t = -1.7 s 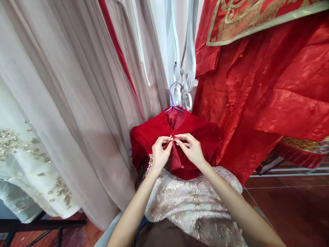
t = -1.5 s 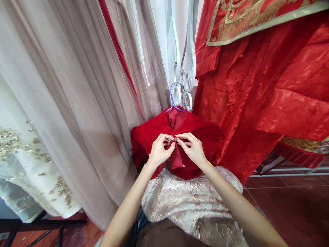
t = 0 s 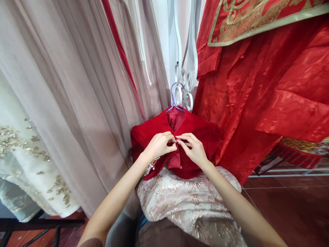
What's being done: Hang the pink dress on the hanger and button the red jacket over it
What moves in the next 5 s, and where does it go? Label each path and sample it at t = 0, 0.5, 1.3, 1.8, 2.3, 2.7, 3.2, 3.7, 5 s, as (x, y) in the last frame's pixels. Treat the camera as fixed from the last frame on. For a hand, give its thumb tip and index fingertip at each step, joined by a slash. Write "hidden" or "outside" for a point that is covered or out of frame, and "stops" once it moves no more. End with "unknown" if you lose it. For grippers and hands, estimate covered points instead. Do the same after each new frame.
left hand: (175, 146)/(176, 144) (175, 145)/(176, 146) (167, 144)/(174, 144) (159, 161)/(165, 160) (157, 155)/(152, 155) (159, 157)/(152, 156) (156, 156)/(155, 155) (159, 158)/(156, 156) (158, 159)/(159, 155)
right hand: (180, 142)/(175, 138) (180, 142)/(175, 139) (183, 158)/(188, 148) (167, 167)/(169, 159) (172, 167)/(171, 164) (166, 169)/(167, 165) (164, 158)/(159, 155) (160, 157)/(160, 155) (160, 156)/(159, 151)

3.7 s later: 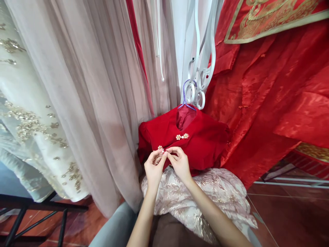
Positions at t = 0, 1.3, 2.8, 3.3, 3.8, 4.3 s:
left hand: (166, 154)/(163, 152) (165, 155)/(166, 151) (162, 165)/(161, 165) (161, 165)/(157, 169) (168, 166)/(167, 166) (169, 171)/(168, 168)
right hand: (167, 153)/(167, 151) (167, 152)/(167, 147) (175, 171)/(178, 168) (177, 170)/(177, 168) (172, 169)/(172, 168) (174, 168)/(173, 168)

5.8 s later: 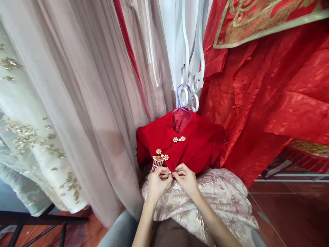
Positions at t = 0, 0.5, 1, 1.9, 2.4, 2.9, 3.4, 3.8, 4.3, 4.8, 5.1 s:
left hand: (170, 176)/(170, 173) (169, 176)/(169, 173) (171, 174)/(171, 173) (119, 168)/(118, 168) (172, 178)/(173, 176) (173, 175)/(169, 177) (163, 157)/(164, 154) (163, 155)/(163, 154) (177, 147)/(176, 143) (186, 140)/(185, 141) (184, 139)/(184, 142)
right hand: (172, 172)/(176, 172) (171, 175)/(173, 169) (174, 173)/(174, 169) (223, 149)/(222, 147) (176, 173)/(176, 168) (173, 178)/(175, 172) (184, 185)/(181, 177) (182, 185)/(179, 177) (188, 191)/(185, 185) (186, 188)/(185, 183) (184, 185)/(185, 181)

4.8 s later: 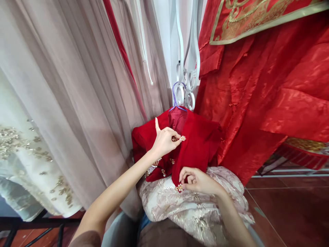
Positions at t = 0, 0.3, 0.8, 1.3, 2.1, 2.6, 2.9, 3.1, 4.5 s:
red velvet jacket: (180, 148) (180, 147) (180, 147) (179, 146) (177, 127) (176, 128) (176, 140) (176, 146) (176, 146)
pink brocade dress: (189, 201) (189, 201) (189, 201) (189, 201) (189, 201) (189, 201) (194, 183) (194, 181) (192, 190)
left hand: (182, 139)/(181, 141) (180, 139)/(180, 141) (180, 142)/(179, 142) (178, 139)/(177, 142) (135, 138)/(139, 126) (137, 125)/(136, 126) unknown
right hand: (182, 188)/(181, 183) (181, 186)/(181, 181) (179, 185)/(181, 181) (180, 183)/(182, 178) (198, 130)/(209, 120) (202, 126)/(203, 126) (214, 122)/(209, 123) (215, 122)/(211, 121) (242, 139)/(241, 140)

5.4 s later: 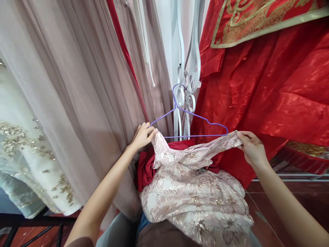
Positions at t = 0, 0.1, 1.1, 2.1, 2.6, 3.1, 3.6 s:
left hand: (156, 131)/(154, 134) (156, 131)/(154, 134) (155, 132)/(153, 134) (158, 133)/(156, 136) (134, 137)/(134, 139) (137, 133)/(138, 133) (134, 137)/(134, 138)
right hand: (236, 133)/(238, 134) (236, 132)/(237, 134) (235, 133)/(237, 134) (211, 121)/(209, 121) (210, 123)/(208, 124) stops

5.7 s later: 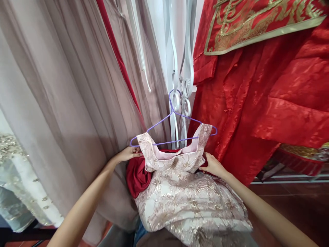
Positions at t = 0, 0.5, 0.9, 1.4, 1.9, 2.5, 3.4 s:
red velvet jacket: (139, 175) (137, 167) (139, 167) (173, 147) (176, 133) (176, 137) (174, 140)
left hand: (144, 155)/(143, 152) (142, 143)/(141, 137) (138, 136)/(143, 137) (137, 135)/(142, 133) (136, 131)/(134, 120) (147, 140)/(146, 130) (165, 140)/(164, 135)
right hand: (201, 167)/(201, 155) (196, 170)/(193, 155) (200, 163)/(198, 155) (220, 128)/(215, 130) (231, 107)/(227, 110) (185, 147)/(184, 152) (178, 145)/(181, 139)

